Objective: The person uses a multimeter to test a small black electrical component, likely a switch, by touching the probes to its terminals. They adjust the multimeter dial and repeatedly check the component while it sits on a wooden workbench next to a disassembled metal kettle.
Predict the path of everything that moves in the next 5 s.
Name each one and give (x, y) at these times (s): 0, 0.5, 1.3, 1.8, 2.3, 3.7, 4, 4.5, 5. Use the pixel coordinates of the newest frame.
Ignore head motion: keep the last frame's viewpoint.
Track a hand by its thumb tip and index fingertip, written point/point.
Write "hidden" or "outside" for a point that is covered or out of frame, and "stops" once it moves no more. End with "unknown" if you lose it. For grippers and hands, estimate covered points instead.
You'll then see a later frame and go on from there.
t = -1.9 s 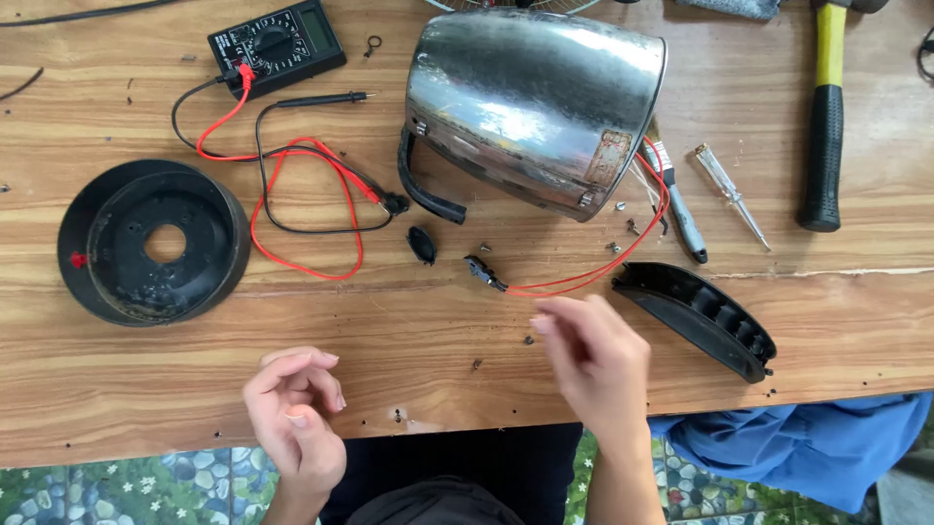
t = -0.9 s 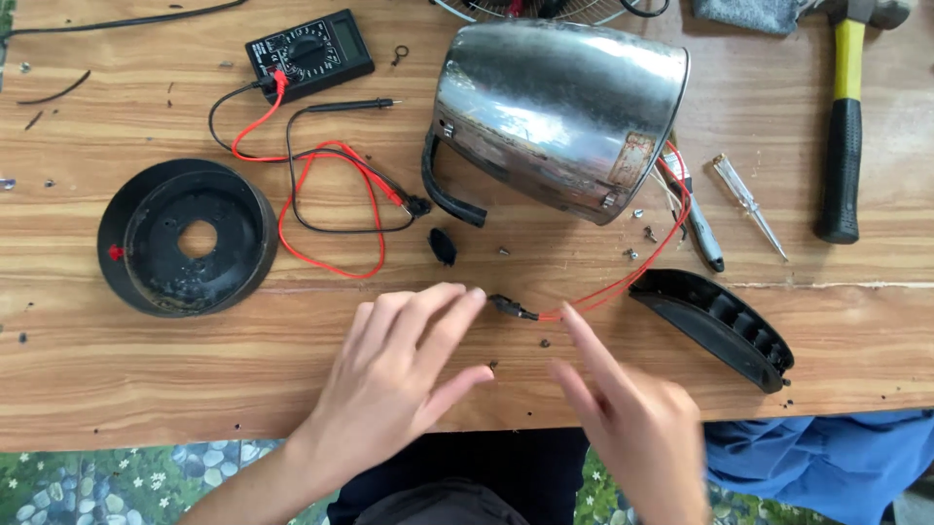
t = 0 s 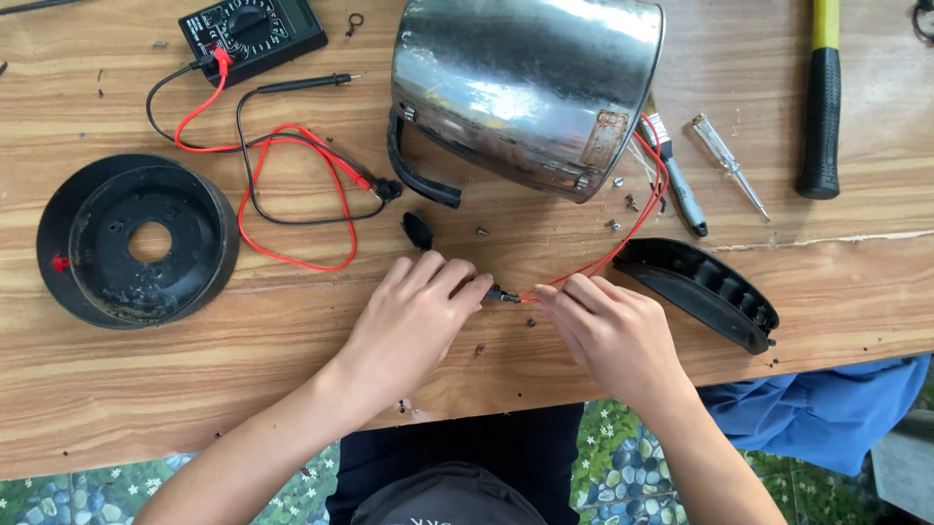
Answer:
small black switch with red wires: (496, 295) (487, 298) (492, 302) (497, 310) (501, 305) (499, 308) stops
left hand: (469, 306)/(484, 287) (452, 312)/(467, 306) (479, 312)/(484, 297) (485, 319)/(492, 309) (480, 311)/(493, 300) stops
right hand: (546, 298)/(551, 305) (530, 302)/(527, 306) (561, 306)/(550, 286) (555, 312)/(548, 276) (699, 328)/(704, 326) (532, 350)/(549, 339) (556, 336)/(579, 327) (530, 318)/(535, 305) (528, 315)/(535, 315)

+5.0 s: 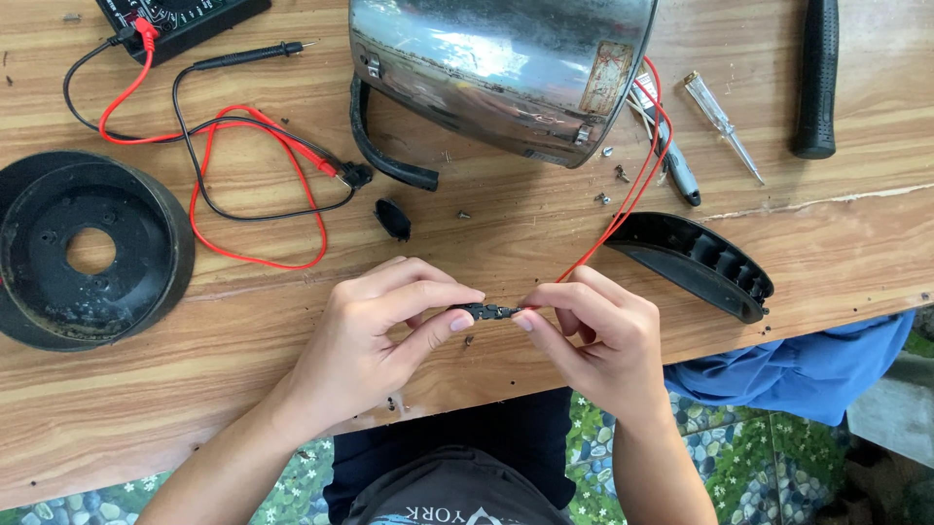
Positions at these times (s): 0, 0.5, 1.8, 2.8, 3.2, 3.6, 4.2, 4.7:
left hand: (465, 318)/(481, 298) (464, 312)/(473, 298) (463, 316)/(475, 301) (464, 315)/(476, 300) (458, 314)/(470, 298) (456, 305)/(464, 298) (451, 305)/(462, 299) (456, 310)/(461, 306)
right hand: (518, 310)/(525, 310) (519, 314)/(515, 294) (515, 340)/(534, 281) (517, 324)/(518, 297) (524, 324)/(537, 310) (543, 309)/(522, 306) (540, 306)/(527, 302) (532, 317)/(521, 313)

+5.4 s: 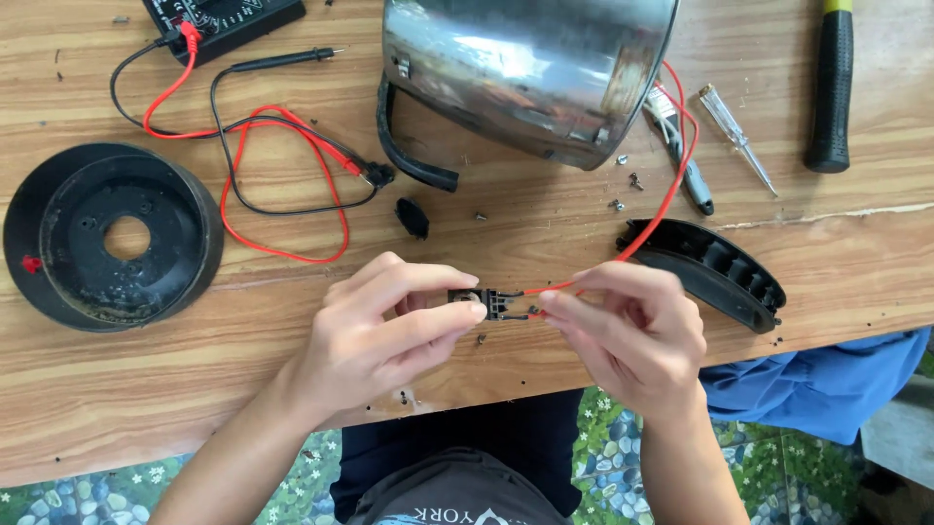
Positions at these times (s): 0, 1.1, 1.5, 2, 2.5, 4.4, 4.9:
small black switch with red wires: (480, 303) (476, 303) (477, 304) (475, 306) (477, 306) (455, 269) (455, 269)
left hand: (464, 317)/(478, 312) (485, 322)/(483, 286) (484, 320)/(486, 284) (485, 322)/(484, 286) (488, 325)/(481, 286) (244, 54)/outside unknown
right hand: (560, 304)/(548, 293) (530, 316)/(528, 303) (527, 320)/(528, 308) (524, 318)/(518, 303) (525, 317)/(522, 299) (593, 332)/(587, 347) (610, 329)/(599, 341)

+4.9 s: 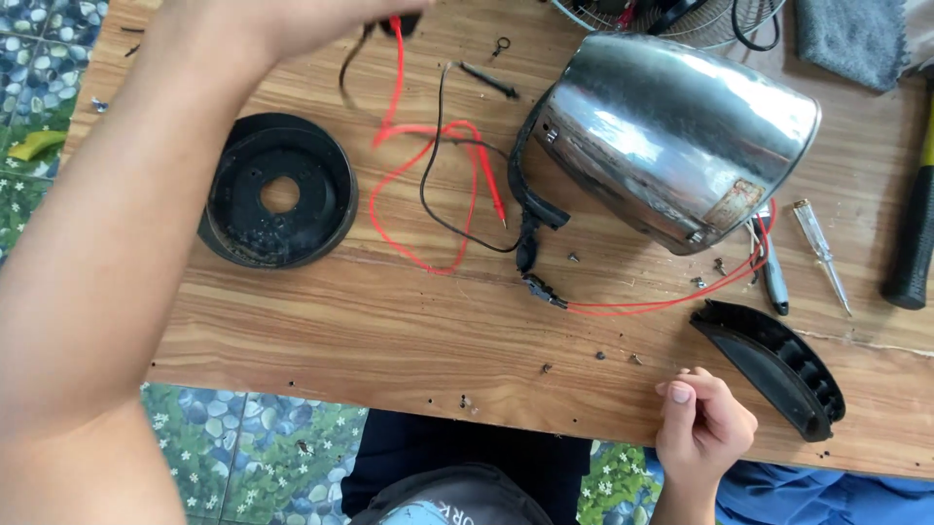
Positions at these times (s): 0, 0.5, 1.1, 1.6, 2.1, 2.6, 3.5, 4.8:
red multimeter probe: (489, 179) (489, 179) (489, 179) (489, 179) (489, 179) (489, 179) (489, 179) (475, 201)
right hand: (683, 383)/(664, 394) (676, 386)/(658, 397) (686, 390)/(668, 397) (456, 159)/(438, 113) (441, 106)/(463, 40) (447, 119)/(459, 36) (441, 125)/(439, 74) (504, 225)/(514, 227)

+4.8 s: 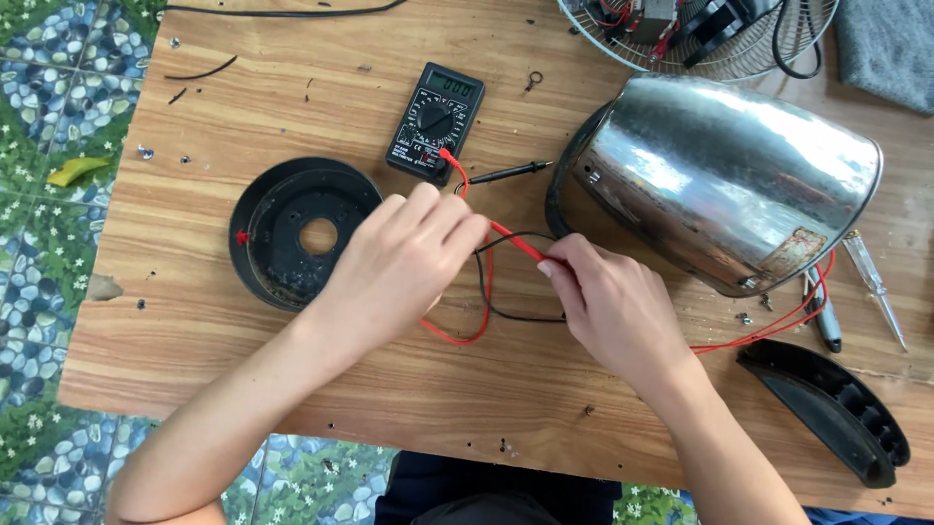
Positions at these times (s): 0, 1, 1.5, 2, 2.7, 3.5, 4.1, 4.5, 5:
red multimeter probe: (518, 244) (484, 280) (470, 293) (386, 236) (433, 367) (675, 490) (696, 486) (633, 457) (561, 357)
black multimeter probe: (509, 172) (496, 198) (555, 257) (678, 382) (690, 418) (700, 446) (708, 444) (781, 478) (813, 492)
left hand: (442, 243)/(472, 227) (473, 286)/(458, 278) (452, 313)/(438, 303) (347, 288)/(343, 283) (339, 390)/(359, 421) (610, 499)/(614, 490) (668, 523)/(679, 493) (614, 474)/(604, 456) (557, 385)/(537, 376)
right hand: (548, 268)/(557, 268) (520, 185)/(510, 171) (471, 222)/(487, 231) (688, 340)/(686, 300) outside (719, 510)/(678, 499) (735, 500)/(687, 490) outside/(747, 519) outside

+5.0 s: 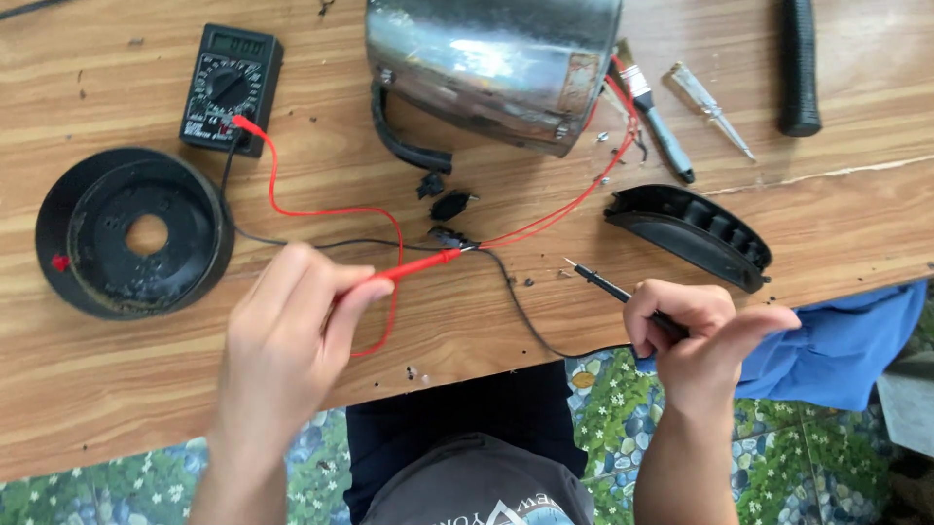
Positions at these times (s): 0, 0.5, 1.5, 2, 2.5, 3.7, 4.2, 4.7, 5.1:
red multimeter probe: (412, 268) (391, 217) (419, 231) (420, 233) (424, 230) (422, 225) stops
black multimeter probe: (625, 298) (559, 260) (506, 231) (506, 229) (502, 230) (514, 240) (508, 237) (502, 233) (495, 231)
left hand: (382, 289)/(365, 288) (366, 199)/(350, 209) (416, 235)/(381, 249) (418, 240)/(380, 249) (415, 232)/(394, 237) (405, 225)/(392, 226) (403, 223)/(391, 225) (404, 222)/(390, 223) (417, 227)/(400, 229)
right hand: (777, 331)/(645, 357) (669, 260)/(581, 314) (563, 179)/(533, 276) (565, 175)/(536, 272) (566, 175)/(533, 274) (587, 199)/(552, 290) (579, 200)/(547, 286) (564, 205)/(538, 286) (544, 221)/(526, 288)

